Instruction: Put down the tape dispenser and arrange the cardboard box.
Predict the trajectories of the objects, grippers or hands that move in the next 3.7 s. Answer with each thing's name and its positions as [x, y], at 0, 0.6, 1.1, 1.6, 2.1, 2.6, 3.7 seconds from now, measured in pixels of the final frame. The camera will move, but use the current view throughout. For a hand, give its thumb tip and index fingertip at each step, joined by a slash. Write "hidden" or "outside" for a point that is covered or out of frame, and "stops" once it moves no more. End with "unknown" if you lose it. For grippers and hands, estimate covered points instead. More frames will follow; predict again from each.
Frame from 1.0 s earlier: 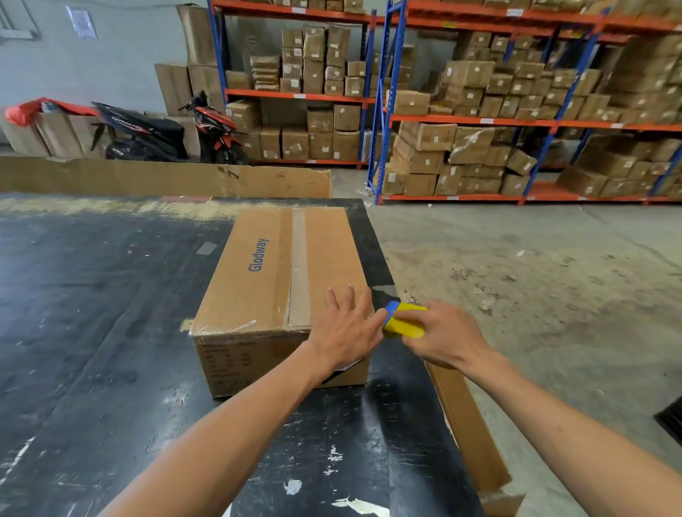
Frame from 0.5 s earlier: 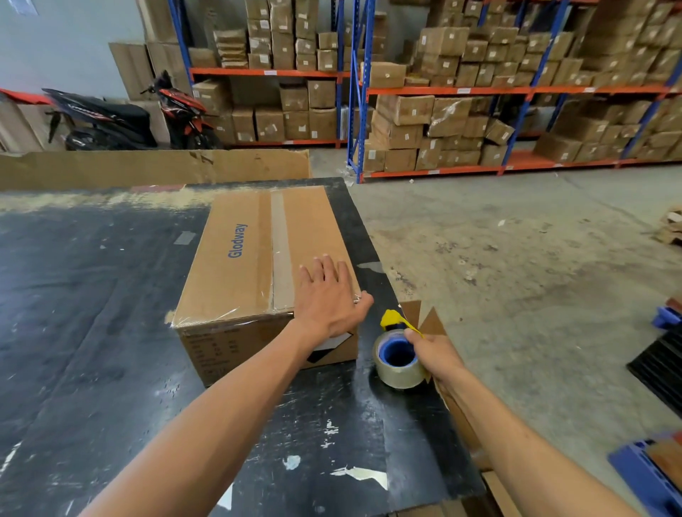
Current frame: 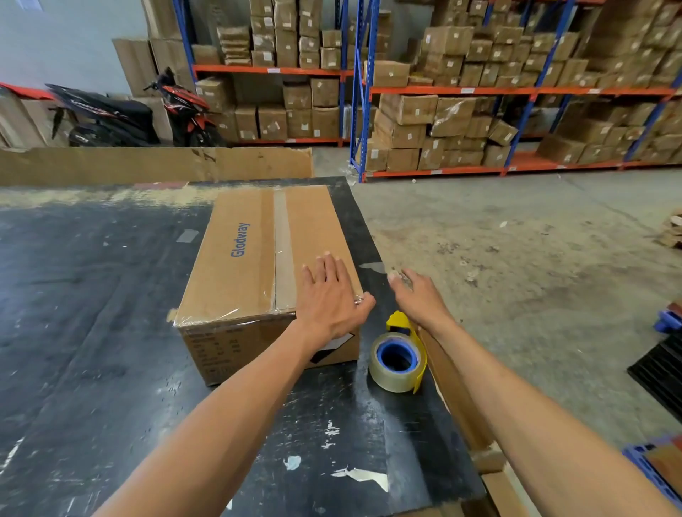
brown Glodway cardboard box: [271, 277] [237, 277] [220, 290] [219, 294] [213, 290] [214, 292] [210, 297]
left hand: [368, 290]/[337, 257] [316, 311]/[292, 270] [231, 319]/[204, 278] [174, 334]/[149, 285] [175, 323]/[160, 271] [177, 324]/[161, 270] [146, 296]/[127, 280]
right hand: [391, 273]/[402, 269] [304, 267]/[295, 252] [250, 263]/[255, 257] [209, 307]/[237, 285] [242, 311]/[260, 269] [319, 270]/[327, 255] [300, 281]/[326, 263]

